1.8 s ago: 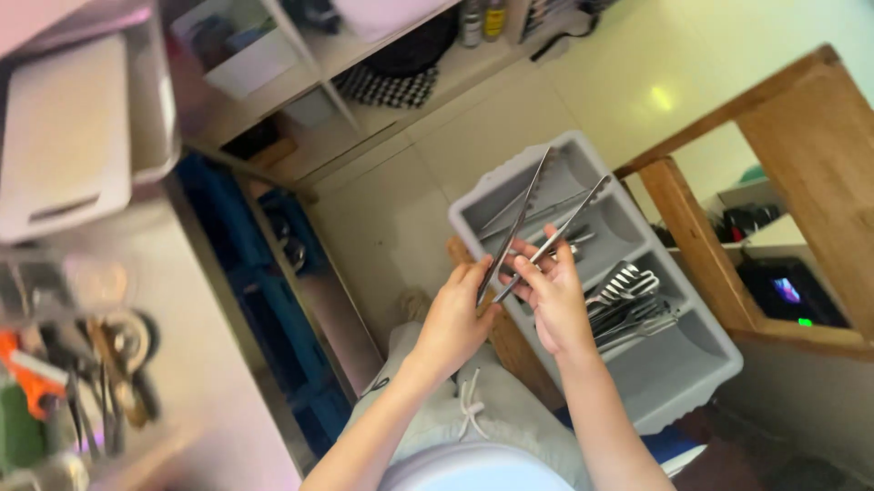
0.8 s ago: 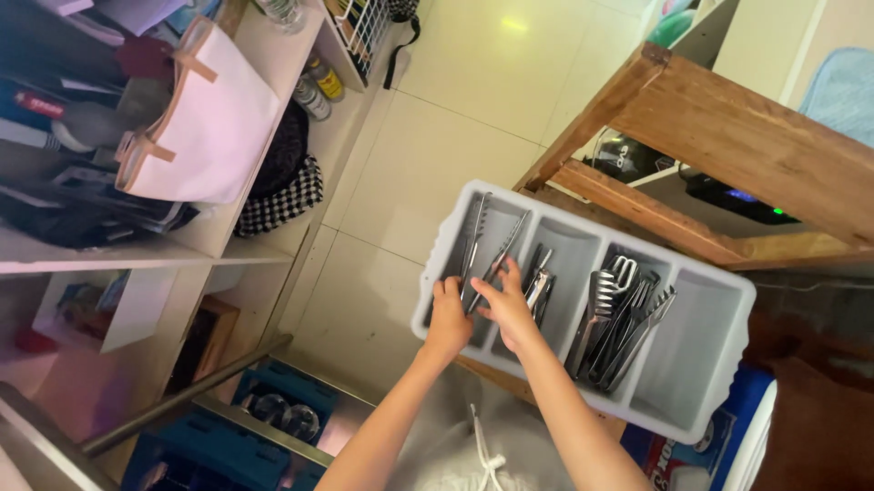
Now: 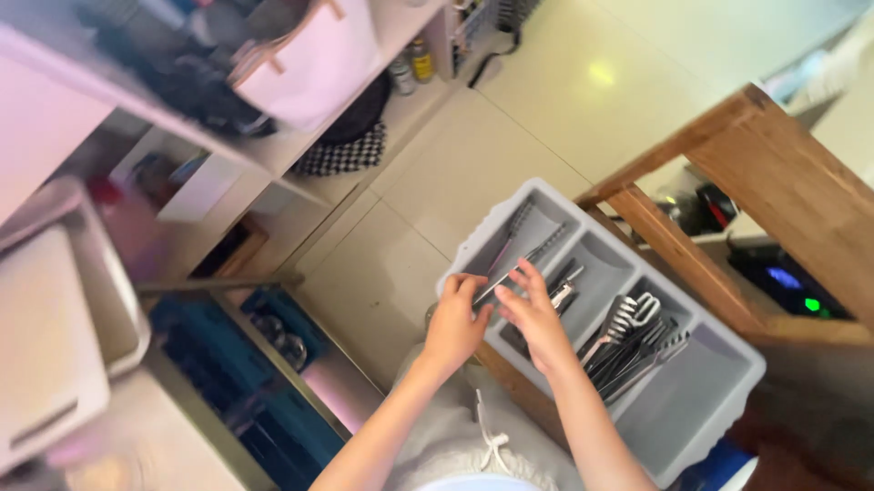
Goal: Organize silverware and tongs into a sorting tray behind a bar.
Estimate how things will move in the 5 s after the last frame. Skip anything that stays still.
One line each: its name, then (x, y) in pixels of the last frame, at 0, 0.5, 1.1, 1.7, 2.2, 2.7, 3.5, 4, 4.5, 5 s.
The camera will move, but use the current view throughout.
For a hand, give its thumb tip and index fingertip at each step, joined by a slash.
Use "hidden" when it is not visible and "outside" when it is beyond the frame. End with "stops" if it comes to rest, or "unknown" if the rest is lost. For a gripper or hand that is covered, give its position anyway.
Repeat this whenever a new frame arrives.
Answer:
toothed steel pasta tongs: hidden hidden outside outside outside outside (616, 374) (604, 356) (567, 317) (559, 308)
left hand: (487, 311)/(484, 281) (441, 393)/(424, 368) outside outside outside outside (578, 442)/(603, 406) (567, 407)/(567, 355) (532, 362)/(543, 321) (530, 354)/(538, 322)
right hand: (503, 291)/(520, 261) (450, 357)/(435, 333) outside outside outside outside/(394, 425) (600, 377)/(611, 345) (592, 371)/(596, 350) (559, 329)/(582, 321) (550, 321)/(565, 314)

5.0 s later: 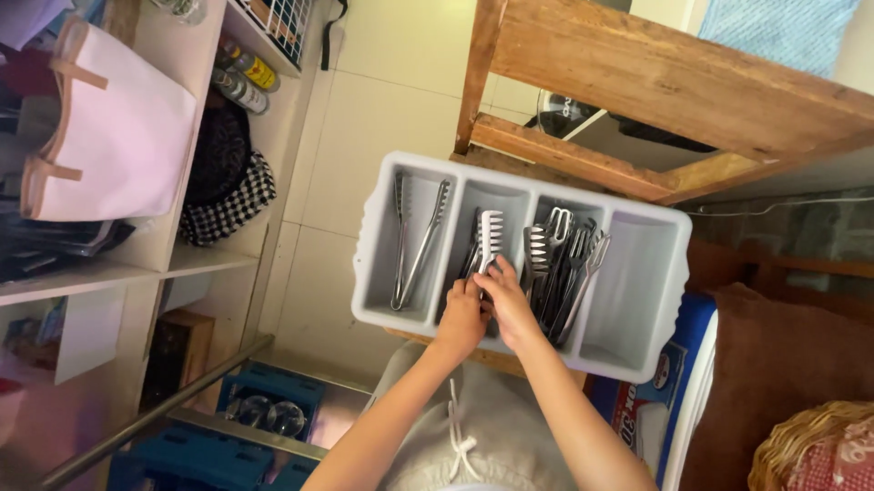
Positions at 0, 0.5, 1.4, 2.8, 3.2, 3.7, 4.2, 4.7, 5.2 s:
left hand: (482, 314)/(476, 280) (479, 289)/(465, 251) outside outside outside outside outside outside outside
right hand: (481, 276)/(499, 257) (496, 269)/(490, 254) outside outside outside outside outside outside outside

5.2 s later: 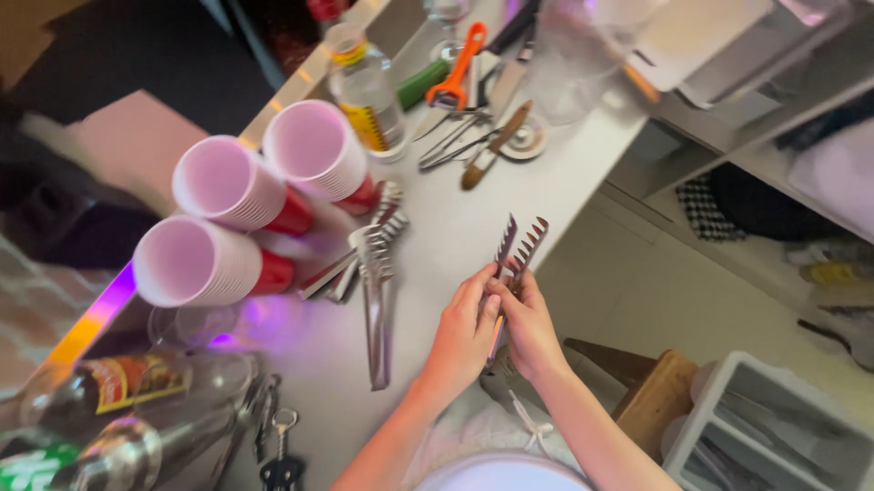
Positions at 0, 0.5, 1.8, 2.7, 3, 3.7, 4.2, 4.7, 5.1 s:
toothed steel pasta tongs: (508, 284) (712, 354) (723, 471) (747, 476) (747, 476) hidden hidden hidden hidden
large toothed steel pasta tongs: (376, 303) (376, 303) (376, 303) (376, 303) (376, 303) (376, 303) (376, 278) (386, 296) (371, 311)
small toothed steel tongs: (348, 259) (348, 259) (348, 259) (348, 259) (348, 259) (348, 259) (348, 259) (348, 259) (376, 286)
left hand: (494, 296)/(490, 264) (700, 382)/(719, 343) (661, 437)/(673, 439) (781, 461)/(795, 455) (774, 419)/(783, 399) (509, 302)/(513, 291) (391, 331)/(352, 304) (401, 355)/(381, 339) (375, 371)/(360, 362)
right hand: (496, 283)/(499, 260) (701, 349)/(703, 340) (731, 470)/(722, 469) (829, 472)/(822, 454) (816, 410)/(803, 389) (549, 288)/(533, 269) (390, 318)/(398, 279) (394, 315)/(416, 268) (421, 285)/(438, 258)

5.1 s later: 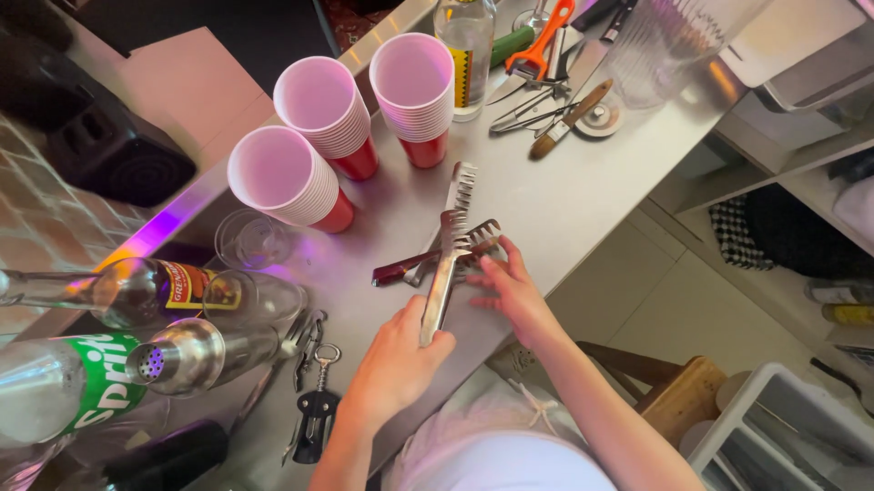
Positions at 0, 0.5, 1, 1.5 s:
large toothed steel pasta tongs: (444, 276) (445, 271) (462, 292) (495, 251)
small toothed steel tongs: (434, 256) (447, 245) (433, 241) (429, 224)
left hand: (446, 333)/(427, 324) (435, 333)/(423, 304) (436, 359)/(438, 320) (479, 325)/(467, 307)
right hand: (487, 260)/(500, 238) (504, 258)/(509, 245) (502, 264)/(506, 240) (565, 237)/(495, 237)

